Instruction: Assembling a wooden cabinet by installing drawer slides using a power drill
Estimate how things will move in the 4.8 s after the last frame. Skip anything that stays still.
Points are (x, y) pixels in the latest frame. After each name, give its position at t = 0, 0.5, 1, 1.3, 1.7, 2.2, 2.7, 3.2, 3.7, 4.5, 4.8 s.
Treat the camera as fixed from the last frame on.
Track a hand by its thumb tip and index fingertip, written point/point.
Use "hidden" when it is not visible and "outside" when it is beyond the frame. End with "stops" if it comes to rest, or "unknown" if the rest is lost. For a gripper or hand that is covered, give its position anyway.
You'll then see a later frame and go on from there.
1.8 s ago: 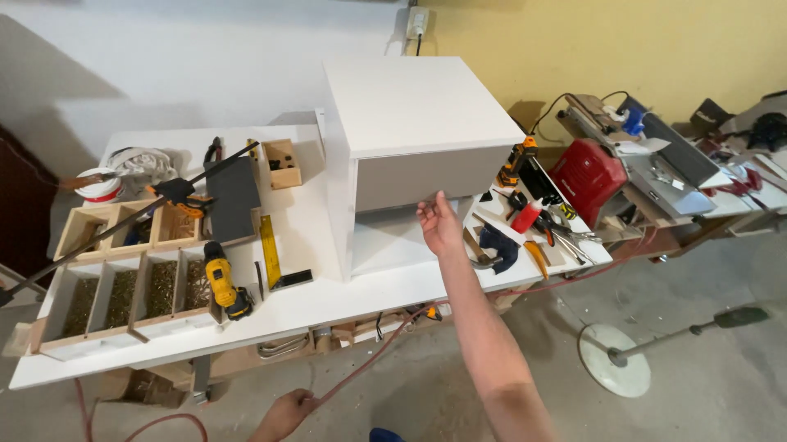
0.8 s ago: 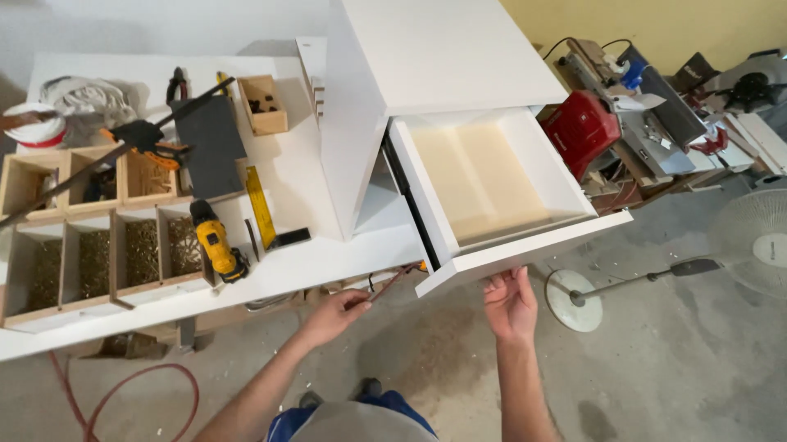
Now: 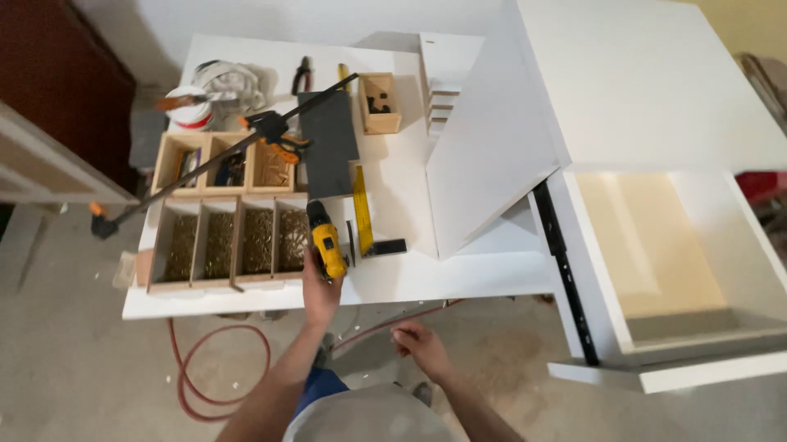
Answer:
white drawer with grey front: (664, 270) (664, 270) (664, 270) (664, 270) (664, 270) (664, 270) (635, 258) (634, 257) (631, 260) (632, 259) (638, 253)
yellow cordless drill: (326, 243) (316, 247) (400, 350) (421, 348) (434, 339) (433, 340) (438, 342) (439, 345) (436, 352) stops
left hand: (341, 269)/(314, 245) (338, 256)/(329, 240) (405, 358)/(416, 340) (432, 351)/(439, 335) (443, 340)/(443, 335) (441, 344)/(448, 332) (441, 352)/(456, 333) (438, 353)/(450, 330) (441, 348)/(451, 337) (444, 359)/(454, 333) (441, 355)/(453, 334)
right hand: (396, 332)/(392, 337) (390, 311)/(385, 317) (506, 342)/(506, 308) (533, 343)/(529, 312) (546, 340)/(541, 308) (565, 412)/(527, 418) (593, 369)/(586, 350) (592, 367)/(587, 354) (591, 368)/(585, 351) (602, 387)/(610, 380) (556, 357)/(606, 370)

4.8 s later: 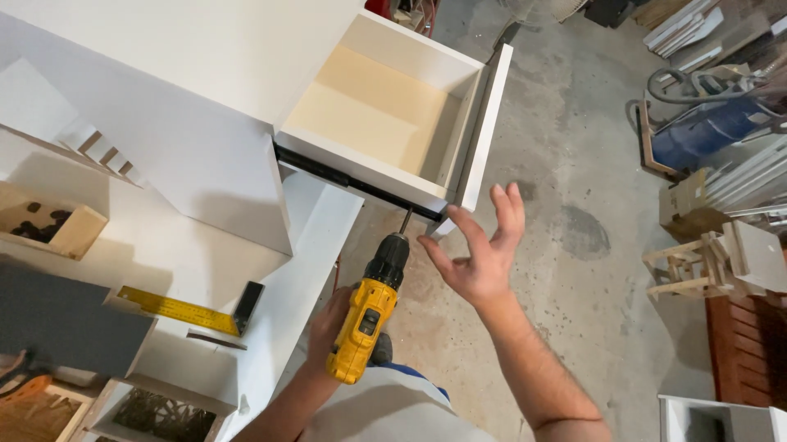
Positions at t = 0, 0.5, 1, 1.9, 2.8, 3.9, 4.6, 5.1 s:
left hand: (374, 314)/(363, 295) (381, 316)/(367, 291) (377, 313)/(366, 289) (377, 310)/(370, 287) (379, 310)/(369, 286) (380, 310)/(374, 278) stops
right hand: (425, 234)/(451, 211) (427, 221)/(438, 190) (428, 215)/(441, 195) (426, 208)/(438, 192) (429, 210)/(434, 192) (440, 201)/(441, 197) (441, 195)/(441, 195) (442, 194)/(442, 194)

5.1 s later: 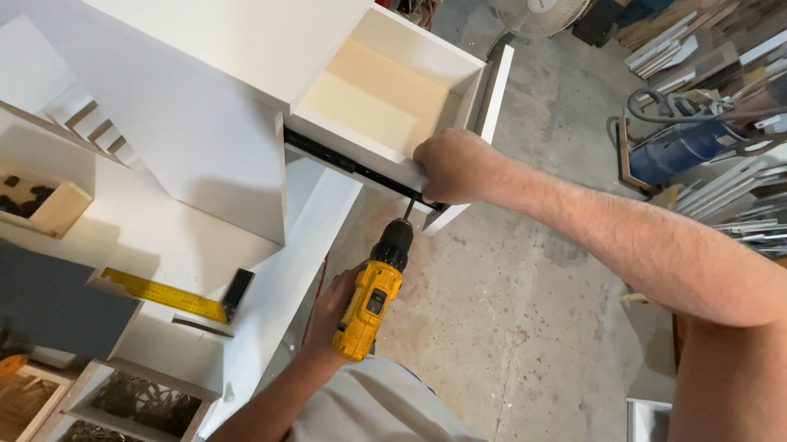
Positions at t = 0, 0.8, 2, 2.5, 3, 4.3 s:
white drawer with grey front: (393, 113) (394, 114) (393, 109) (389, 109) (386, 111) (281, 88)
yellow cordless drill: (374, 291) (380, 294) (378, 292) (374, 290) (379, 317) (329, 408)
left hand: (374, 297)/(370, 265) (376, 299)/(372, 273) (370, 289)/(375, 295) (382, 298)/(369, 259) (360, 294)/(379, 271) (316, 429)/(301, 428)
right hand: (438, 186)/(438, 186) (440, 182)/(437, 184) (441, 185)/(438, 186) (439, 186)/(436, 186) (419, 192)/(421, 178) (367, 138)/(351, 114)

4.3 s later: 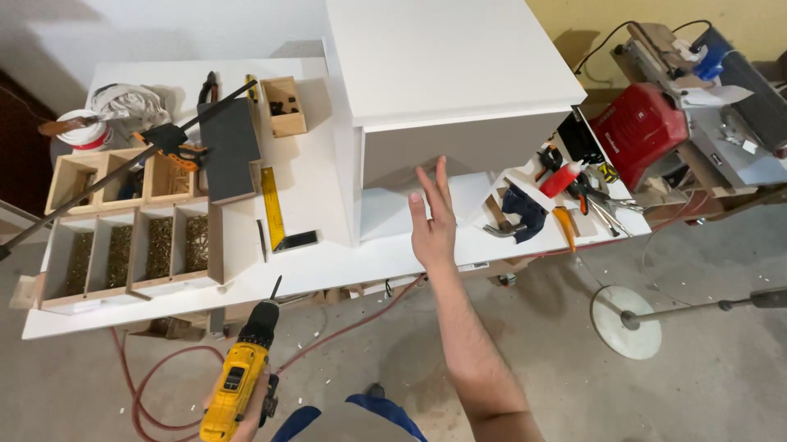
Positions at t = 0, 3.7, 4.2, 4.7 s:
white drawer with grey front: (457, 150) (467, 169) (467, 169) (468, 150)
yellow cordless drill: (241, 373) hidden hidden (275, 371)
right hand: (415, 195)/(418, 169) (433, 399)/(432, 407) (419, 355)/(422, 361) (449, 177)/(452, 186)

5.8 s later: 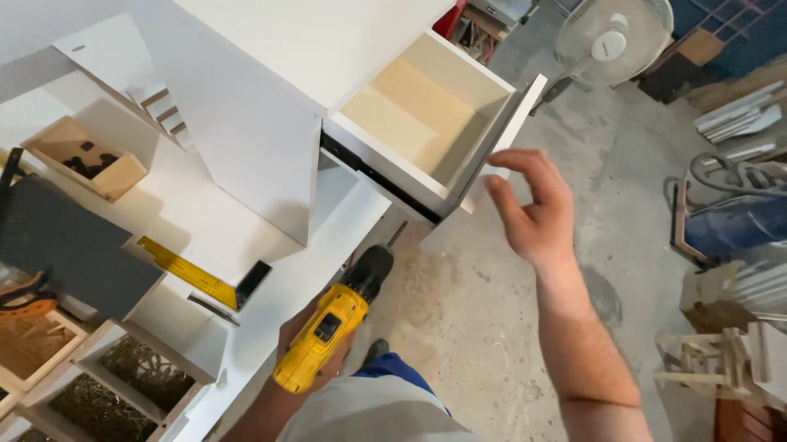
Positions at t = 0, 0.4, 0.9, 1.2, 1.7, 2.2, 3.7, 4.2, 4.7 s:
yellow cordless drill: (333, 319) (354, 292) (362, 292) (364, 294) (368, 293) (367, 293) (369, 292) (369, 289) (373, 294)
left hand: (322, 299)/(328, 314) (367, 312)/(354, 278) (357, 298)/(365, 287) (366, 302)/(366, 281) (374, 306)/(367, 277) (367, 309)/(367, 285) (375, 313)/(374, 283) (379, 310)/(377, 279) (381, 309)/(377, 276)
right hand: (497, 177)/(493, 164) (431, 213)/(437, 192) (436, 218)/(440, 197) (435, 220)/(442, 198) (439, 220)/(443, 197) (439, 224)/(442, 202) (439, 219)/(444, 200) (440, 216)/(442, 195) (441, 213)/(441, 190)

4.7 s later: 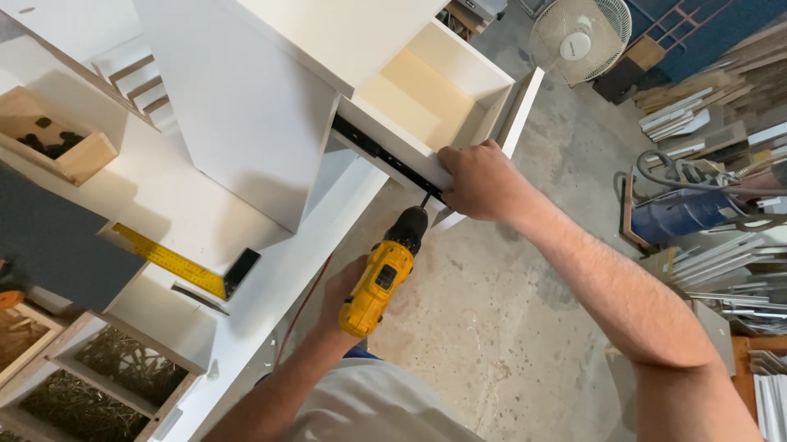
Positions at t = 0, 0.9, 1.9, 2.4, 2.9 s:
left hand: (391, 287)/(386, 255) (393, 287)/(385, 252) (380, 266)/(393, 253) (389, 282)/(384, 249) (389, 278)/(388, 255)
right hand: (449, 194)/(448, 172) (447, 203)/(453, 179) (442, 198)/(452, 177) (447, 197)/(458, 182) (445, 197)/(459, 184)

